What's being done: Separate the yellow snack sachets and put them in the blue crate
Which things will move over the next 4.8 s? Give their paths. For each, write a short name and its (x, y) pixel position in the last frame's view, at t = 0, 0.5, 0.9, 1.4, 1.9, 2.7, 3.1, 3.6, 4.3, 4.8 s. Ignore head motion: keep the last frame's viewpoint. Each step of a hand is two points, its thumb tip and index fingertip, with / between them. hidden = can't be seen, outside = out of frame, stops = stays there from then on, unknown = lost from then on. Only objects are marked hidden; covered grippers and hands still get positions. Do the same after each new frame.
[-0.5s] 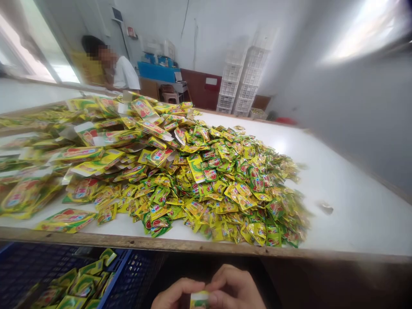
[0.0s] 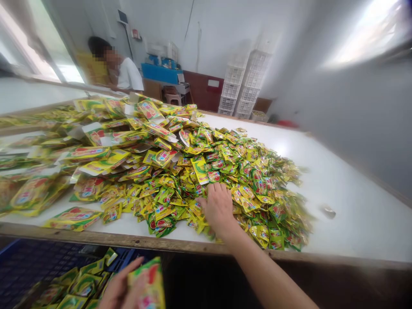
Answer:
yellow-green snack box with white flap: (74, 218) (74, 218) (74, 218) (74, 218) (74, 218) (131, 218) (204, 278) (211, 296) (207, 301) (206, 307)
yellow-green snack sachet: hidden (200, 207) (206, 210) (194, 219) (198, 238) (195, 230) (210, 234) (217, 260) (204, 277) hidden
right hand: (203, 198)/(207, 196) (205, 206)/(200, 202) (214, 207)/(210, 205) (197, 224)/(193, 216) (200, 245)/(191, 241) (199, 234)/(196, 231) (213, 240)/(212, 238) (217, 271)/(219, 273) (205, 280)/(204, 278) (214, 271)/(213, 267)

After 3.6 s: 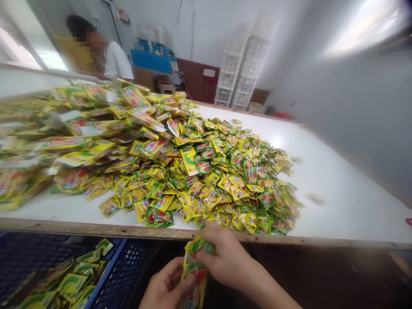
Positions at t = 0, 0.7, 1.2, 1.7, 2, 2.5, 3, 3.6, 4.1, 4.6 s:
yellow-green snack box with white flap: (194, 279) (189, 284) (188, 289) (186, 287) (184, 289) hidden hidden hidden hidden hidden
yellow-green snack sachet: (202, 246) (187, 262) hidden hidden hidden hidden hidden hidden hidden hidden
yellow-green snack sachet: hidden hidden hidden hidden hidden hidden (165, 182) (150, 199) (180, 201) (183, 207)
left hand: (198, 275)/(200, 264) (194, 279)/(197, 272) (182, 263)/(193, 261) (182, 263)/(186, 255) (182, 272)/(188, 264) unknown
right hand: (201, 256)/(203, 258) (188, 265)/(188, 263) (197, 256)/(198, 253) (190, 257)/(186, 259) (189, 265)/(189, 265) (183, 230)/(178, 233) (164, 181)/(164, 182) (154, 195)/(158, 197) (177, 202)/(181, 203) (178, 207)/(181, 206)

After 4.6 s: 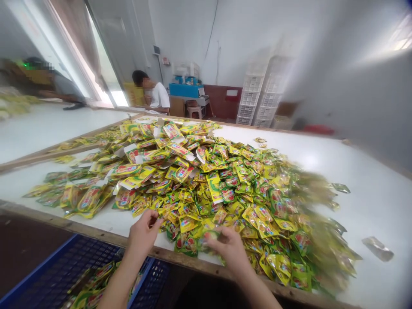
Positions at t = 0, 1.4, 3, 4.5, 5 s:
yellow-green snack box with white flap: (214, 186) (214, 186) (205, 227) (201, 236) (204, 241)
left hand: (168, 220)/(166, 220) (181, 231)/(186, 222) (200, 233)/(204, 229) (196, 234)/(201, 229) (203, 245)/(212, 234)

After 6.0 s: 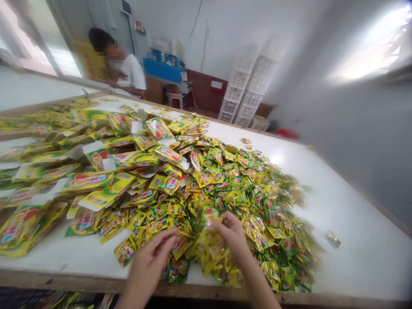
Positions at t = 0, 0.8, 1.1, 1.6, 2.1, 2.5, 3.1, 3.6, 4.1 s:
yellow-green snack box with white flap: (165, 183) (165, 183) (170, 182) (193, 236) (205, 246) (204, 247) (205, 256) (201, 274) (208, 265)
yellow-green snack sachet: (211, 218) (211, 237) (217, 241) (221, 222) (220, 233) hidden hidden hidden hidden
left hand: (174, 238)/(175, 228) (208, 236)/(210, 233) (180, 188)/(173, 182) (193, 248)/(193, 222) (216, 255)/(207, 242) (218, 259)/(211, 249) (208, 255)/(210, 244) (208, 273)/(208, 250) (220, 262)/(219, 240)
right hand: (215, 220)/(221, 225) (212, 242)/(215, 241) (218, 243)/(217, 245) (223, 223)/(221, 223) (224, 238)/(217, 232) (221, 248)/(217, 252) (217, 250)/(212, 248) (211, 274)/(207, 266) (219, 266)/(217, 262)

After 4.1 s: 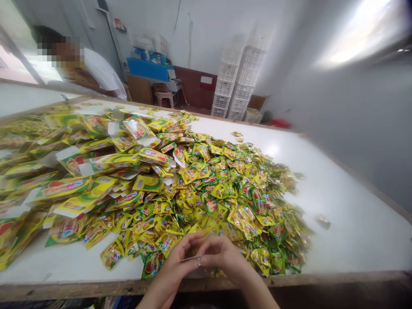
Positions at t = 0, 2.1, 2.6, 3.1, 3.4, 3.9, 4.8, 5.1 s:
yellow-green snack box with white flap: (148, 183) (148, 183) (148, 183) (165, 189) (179, 231) (204, 235) (191, 246) (193, 255)
yellow-green snack sachet: hidden (205, 235) (205, 237) (209, 240) (211, 213) (225, 215) (195, 237) hidden
right hand: (200, 261)/(200, 257) (207, 236)/(204, 228) (208, 242)/(208, 236) (208, 245)/(208, 237) (210, 218)/(212, 215) (224, 220)/(224, 215) (198, 243)/(196, 245) (203, 246)/(198, 241)

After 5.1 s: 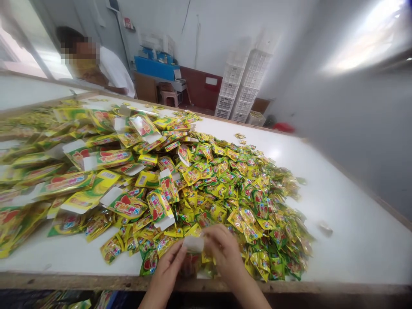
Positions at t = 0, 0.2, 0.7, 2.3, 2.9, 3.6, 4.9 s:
yellow-green snack box with white flap: (192, 254) (191, 264) (189, 256) hidden hidden hidden hidden
yellow-green snack box with white flap: (126, 204) (126, 204) (126, 204) (126, 204) (165, 229) (196, 238) (190, 254)
yellow-green snack sachet: hidden hidden hidden (196, 234) (205, 222) (202, 231) hidden
left hand: (188, 248)/(192, 238) (189, 261)/(196, 247) (188, 246)/(189, 236) (118, 241)/(132, 218) (171, 235)/(167, 215) (201, 247)/(200, 239) (186, 259)/(191, 254)
right hand: (203, 245)/(198, 240) (195, 258)/(195, 257) (195, 245)/(195, 243) (196, 239)/(198, 230) (204, 226)/(208, 217) (202, 236)/(199, 227) (196, 258)/(193, 255)

